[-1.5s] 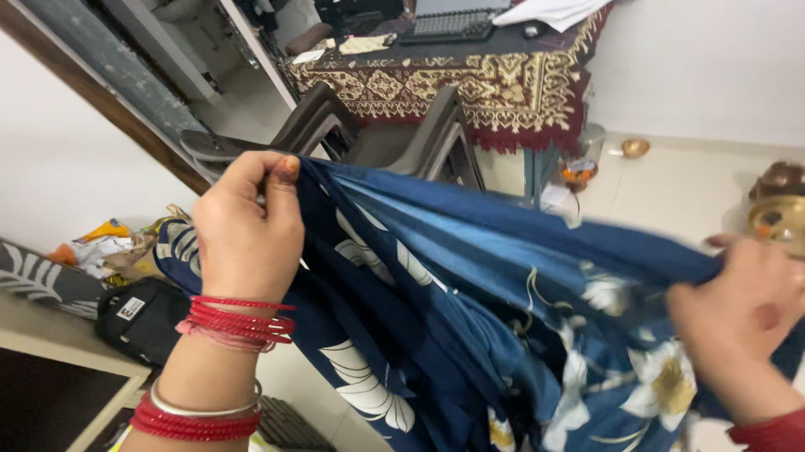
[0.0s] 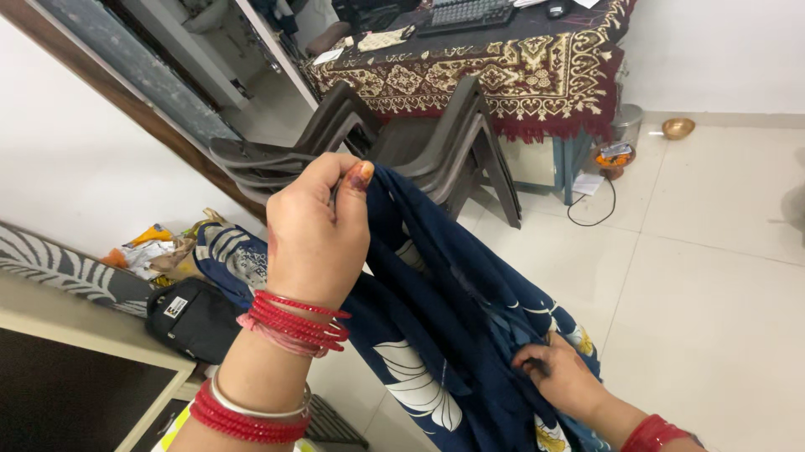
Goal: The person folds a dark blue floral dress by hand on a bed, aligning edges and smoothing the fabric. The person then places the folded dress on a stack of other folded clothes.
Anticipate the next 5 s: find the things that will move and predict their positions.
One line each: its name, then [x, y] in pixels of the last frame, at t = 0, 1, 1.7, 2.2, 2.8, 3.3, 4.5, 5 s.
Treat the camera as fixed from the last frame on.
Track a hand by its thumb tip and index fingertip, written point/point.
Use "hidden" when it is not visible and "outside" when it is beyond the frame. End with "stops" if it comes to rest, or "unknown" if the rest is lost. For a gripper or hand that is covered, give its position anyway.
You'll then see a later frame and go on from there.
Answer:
dark blue floral dress: [459, 333] [451, 336] [456, 339] [468, 360] [510, 379] [509, 382] [486, 380] [481, 384]
left hand: [364, 166]/[360, 168] [348, 181]/[348, 182] [352, 184]/[350, 189] [308, 241]/[310, 236] [360, 281]/[360, 277] [358, 290]/[360, 288] [344, 272]/[349, 266] [342, 268]/[346, 264]
right hand: [529, 370]/[516, 363] [501, 370]/[505, 356] [504, 365]/[505, 349] [650, 359]/[654, 347] [766, 407]/[782, 395] [746, 399]/[743, 390] [711, 451]/[671, 436] [681, 447]/[685, 450]

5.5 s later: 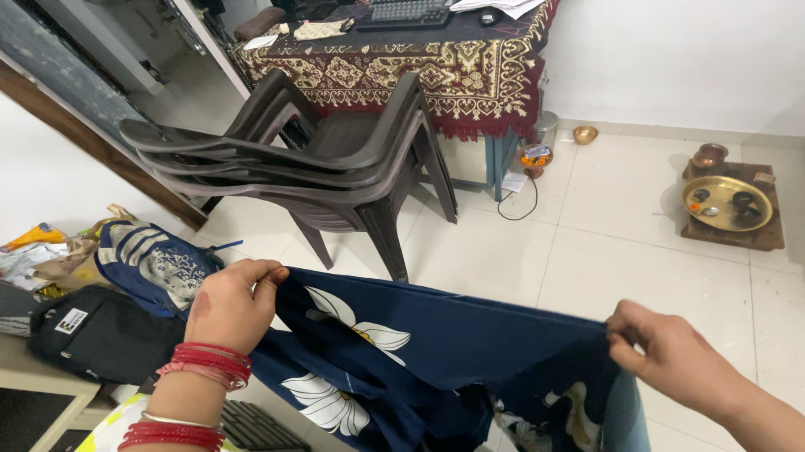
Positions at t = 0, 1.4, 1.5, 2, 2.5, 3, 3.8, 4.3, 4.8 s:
dark blue floral dress: [434, 364] [413, 310] [413, 311] [455, 326] [495, 338] [533, 339] [527, 340] [499, 335] [496, 340]
left hand: [277, 273]/[278, 270] [236, 311]/[242, 304] [271, 306]/[245, 297] [429, 279]/[417, 275] [459, 288]/[460, 292] [511, 310]/[474, 323] [479, 294]/[482, 262] [431, 243]/[434, 240] [409, 237]/[410, 234]
right hand: [616, 349]/[621, 344] [533, 177]/[533, 176] [510, 177]/[506, 174] [425, 256]/[417, 257] [472, 257]/[461, 260] [506, 250]/[491, 253] [508, 236]/[497, 244] [541, 284]/[542, 283] [574, 357]/[570, 338]

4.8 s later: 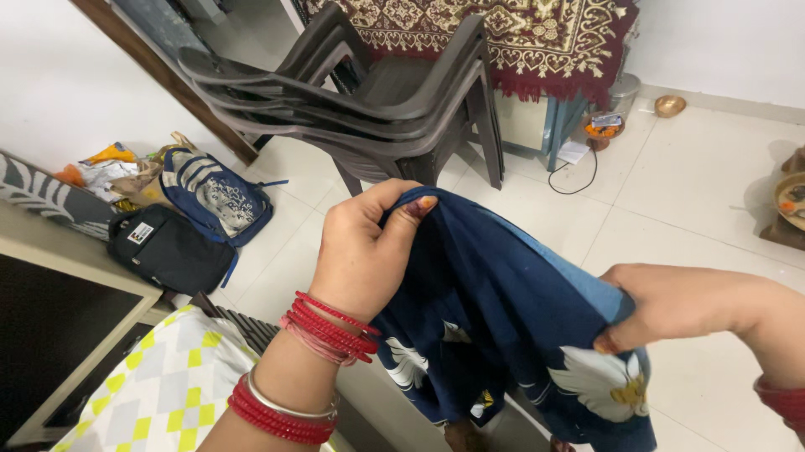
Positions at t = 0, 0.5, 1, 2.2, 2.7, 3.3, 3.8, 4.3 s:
dark blue floral dress: [509, 320] [504, 316] [492, 312] [486, 302] [495, 305] [463, 314] [466, 309] [487, 312]
left hand: [427, 199]/[429, 195] [408, 192]/[409, 191] [377, 177]/[376, 174] [382, 172]/[383, 169] [434, 176]/[435, 172] [398, 189]/[405, 183] [354, 193]/[355, 187] [350, 186]/[350, 180]
right hand: [596, 351]/[598, 329] [634, 343]/[645, 293] [659, 362]/[633, 335] [641, 222]/[632, 216] [545, 331]/[528, 309] [515, 358]/[517, 343] [650, 365]/[667, 358] [736, 367]/[742, 364]

